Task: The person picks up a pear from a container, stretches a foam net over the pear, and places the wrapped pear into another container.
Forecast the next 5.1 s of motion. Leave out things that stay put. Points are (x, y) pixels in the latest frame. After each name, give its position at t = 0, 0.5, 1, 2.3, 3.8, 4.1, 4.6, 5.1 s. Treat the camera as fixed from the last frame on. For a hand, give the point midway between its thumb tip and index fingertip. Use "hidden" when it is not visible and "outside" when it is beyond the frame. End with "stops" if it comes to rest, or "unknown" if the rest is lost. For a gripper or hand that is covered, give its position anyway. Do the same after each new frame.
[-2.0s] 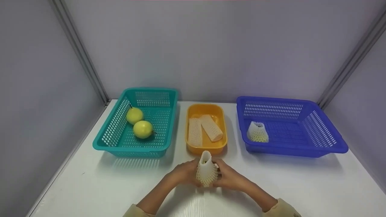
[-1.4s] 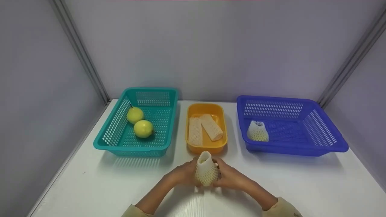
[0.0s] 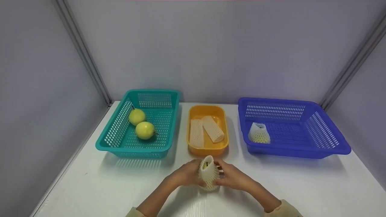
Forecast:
white foam net sleeve: (208, 174) (208, 176) (210, 175) (216, 150) (216, 149) (217, 149) stops
yellow pear in foam net: (208, 178) (208, 177) (210, 175) (216, 151) stops
left hand: (206, 175) (204, 176) (204, 175) (210, 147) (209, 147) (210, 148) (214, 153) (215, 154)
right hand: (211, 172) (210, 173) (211, 172) (226, 147) (227, 149) (227, 149) (226, 152) (225, 152)

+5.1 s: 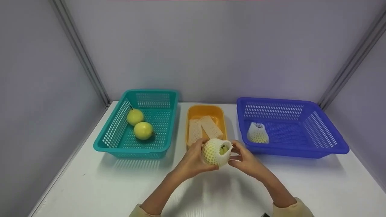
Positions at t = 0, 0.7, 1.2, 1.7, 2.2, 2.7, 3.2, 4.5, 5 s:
white foam net sleeve: (217, 152) (221, 156) (216, 154) (221, 148) (222, 151) (220, 151) (223, 151) (260, 133) (268, 130)
yellow pear in foam net: (217, 152) (220, 156) (216, 154) (222, 150) (222, 152) (220, 151) (223, 153) (259, 134) (268, 131)
left hand: (213, 154) (215, 155) (214, 154) (218, 147) (217, 153) (216, 150) (217, 153) (239, 145) (247, 142)
right hand: (224, 152) (221, 157) (222, 155) (224, 150) (228, 148) (228, 146) (225, 151) (264, 135) (273, 133)

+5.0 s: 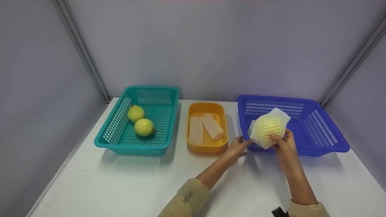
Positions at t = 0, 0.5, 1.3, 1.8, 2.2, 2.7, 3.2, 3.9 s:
white foam net sleeve: (269, 128) (272, 127) (279, 126) (286, 123) (293, 116) (288, 118) (280, 125) (281, 126)
yellow pear in foam net: (269, 128) (272, 127) (279, 126) (285, 123) (292, 116) (286, 120) (280, 127) (281, 129)
right hand: (274, 130) (277, 130) (287, 122) (294, 120) (295, 115) (289, 117) (283, 126) (282, 129)

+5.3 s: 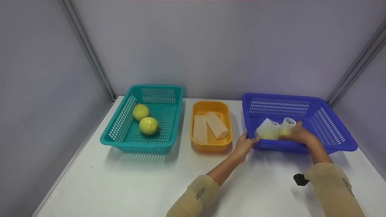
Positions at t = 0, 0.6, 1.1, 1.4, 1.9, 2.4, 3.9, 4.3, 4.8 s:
left hand: (255, 136) (254, 135) (251, 139) (240, 140) (201, 132) (177, 136) (174, 136) (174, 135) (169, 131)
right hand: (289, 129) (291, 127) (298, 119) (302, 115) (269, 114) (224, 124) (174, 136) stops

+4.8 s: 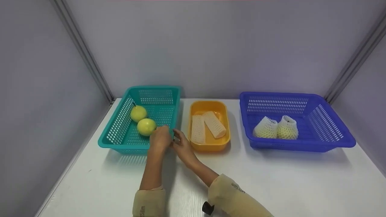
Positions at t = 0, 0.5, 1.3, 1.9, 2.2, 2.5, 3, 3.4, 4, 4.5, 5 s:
yellow pear: (147, 127) (147, 127) (148, 126) (149, 126) (149, 126) (150, 126) (150, 119) (156, 111) (186, 118) (204, 129) (214, 141)
left hand: (167, 132) (150, 120) (147, 125) (149, 126) (148, 126) (148, 125) (149, 119) (157, 111) (186, 117) (206, 129) (214, 140)
right hand: (171, 135) (171, 135) (170, 135) (171, 135) (171, 135) (171, 135) (173, 136) (183, 131) (196, 124) (209, 132) (216, 141)

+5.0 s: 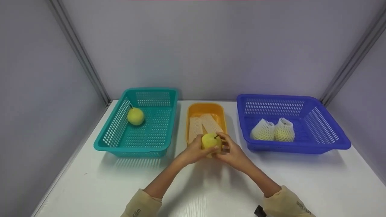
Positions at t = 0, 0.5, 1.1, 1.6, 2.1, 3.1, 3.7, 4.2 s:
yellow pear: (212, 143) (215, 150) (211, 165) (210, 168) stops
left hand: (212, 142) (213, 152) (212, 163) (210, 169) (209, 170) (193, 147) (186, 140) (188, 141)
right hand: (213, 144) (217, 151) (212, 164) (210, 167) (209, 168) (213, 159) (213, 150) (208, 139)

